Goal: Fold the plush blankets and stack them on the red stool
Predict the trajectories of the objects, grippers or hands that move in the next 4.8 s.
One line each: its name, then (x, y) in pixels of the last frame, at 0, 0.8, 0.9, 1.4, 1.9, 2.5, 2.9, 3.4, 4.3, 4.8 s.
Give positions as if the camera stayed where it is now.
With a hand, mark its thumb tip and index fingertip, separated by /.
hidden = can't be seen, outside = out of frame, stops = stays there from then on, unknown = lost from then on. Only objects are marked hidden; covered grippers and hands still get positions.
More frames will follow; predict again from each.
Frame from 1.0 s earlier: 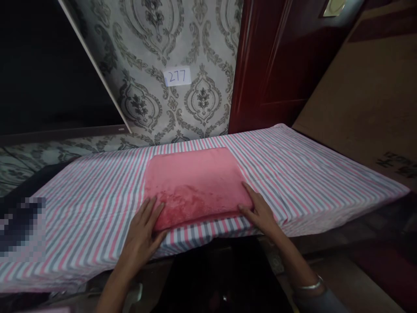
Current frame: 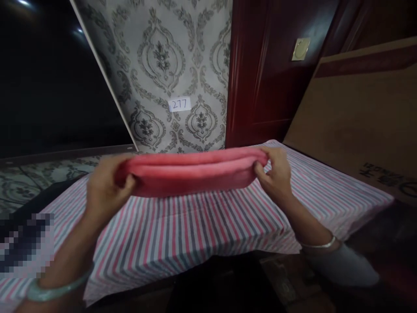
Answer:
pink plush blanket: (194, 172) (204, 214) (204, 214) (202, 211) (204, 209) (197, 146) (205, 193) (201, 190) stops
left hand: (134, 175)/(135, 160) (193, 182)/(189, 174) (192, 182)/(188, 175) (173, 182)/(164, 177) (172, 182)/(170, 184) (157, 146)/(151, 140) (158, 201)/(160, 198) (192, 205)/(190, 192) (166, 221)/(169, 203) unknown
right hand: (256, 162)/(252, 151) (217, 176)/(217, 169) (218, 178)/(218, 171) (227, 174)/(232, 167) (232, 175)/(232, 178) (240, 139)/(243, 130) (250, 193)/(247, 191) (228, 205)/(226, 192) (247, 219)/(241, 198) (252, 221)/(244, 197)

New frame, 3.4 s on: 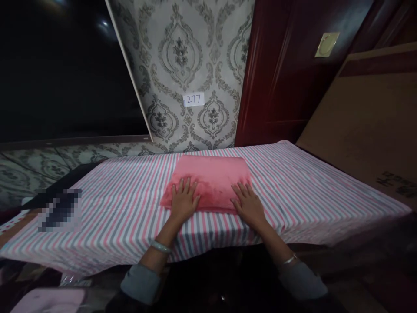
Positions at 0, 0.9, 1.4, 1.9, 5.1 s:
left hand: (199, 194)/(197, 181) (174, 205)/(178, 190) unknown
right hand: (232, 197)/(231, 185) (249, 211)/(244, 191) (253, 213)/(248, 191) (253, 202)/(245, 187) unknown

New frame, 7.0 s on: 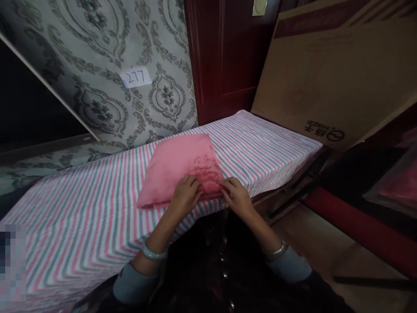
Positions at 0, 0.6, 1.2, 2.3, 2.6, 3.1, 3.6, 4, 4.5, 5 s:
left hand: (201, 191)/(203, 186) (200, 184)/(201, 185) (208, 180)/(210, 179) (209, 193)/(215, 189) (216, 188)/(218, 182) (213, 188)/(218, 183) (213, 189)/(217, 184) (213, 190)/(217, 185) (207, 199)/(212, 195) (201, 206)/(205, 194)
right hand: (222, 189)/(215, 183) (220, 190)/(217, 183) (225, 185)/(221, 180) (223, 182)/(222, 182) (223, 182)/(222, 182) (222, 182)/(221, 179) (224, 183)/(224, 182) (223, 187)/(222, 178) (224, 183)/(224, 184) (225, 183)/(224, 178)

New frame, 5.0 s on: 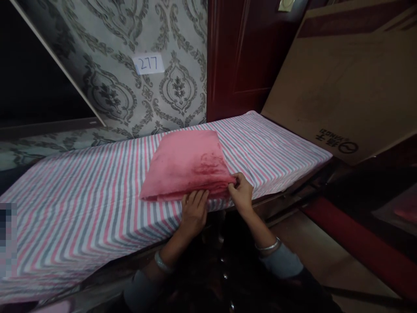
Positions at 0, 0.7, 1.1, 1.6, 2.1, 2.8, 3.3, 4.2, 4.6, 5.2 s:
left hand: (204, 203)/(209, 191) (179, 192)/(180, 185) (175, 180)/(177, 181) (170, 189)/(174, 183) (159, 188)/(165, 187) (159, 187)/(163, 182) (145, 194)/(151, 191) (174, 213)/(180, 198) (174, 211)/(174, 199) (186, 198)/(188, 181)
right hand: (231, 183)/(230, 178) (220, 186)/(218, 176) (218, 180)/(212, 177) (221, 184)/(217, 178) (228, 187)/(222, 188) (216, 188)/(208, 180) (219, 189)/(210, 185) (213, 208)/(202, 197) (216, 209)/(205, 199) (204, 198)/(200, 181)

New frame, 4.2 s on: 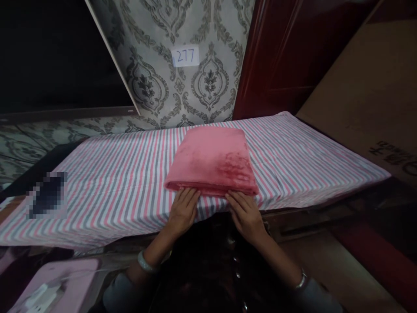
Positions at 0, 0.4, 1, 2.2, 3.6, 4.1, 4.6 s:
pink plush blanket: (212, 161) (212, 161) (212, 161) (212, 161) hidden (169, 184) (177, 176)
left hand: (193, 205)/(201, 192) (193, 203)/(195, 191) (205, 192)/(210, 176) (208, 190)/(206, 193) unknown
right hand: (233, 208)/(225, 195) (237, 209)/(226, 197) (224, 195)/(222, 178) (245, 186)/(226, 174) (249, 170)/(242, 163) (214, 157)/(211, 159) (221, 173)/(223, 160)

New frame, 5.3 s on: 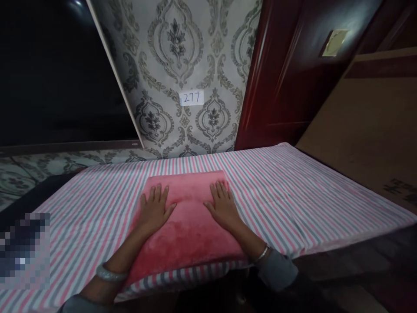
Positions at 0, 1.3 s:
right hand: (205, 202)/(211, 186) (242, 230)/(237, 213)

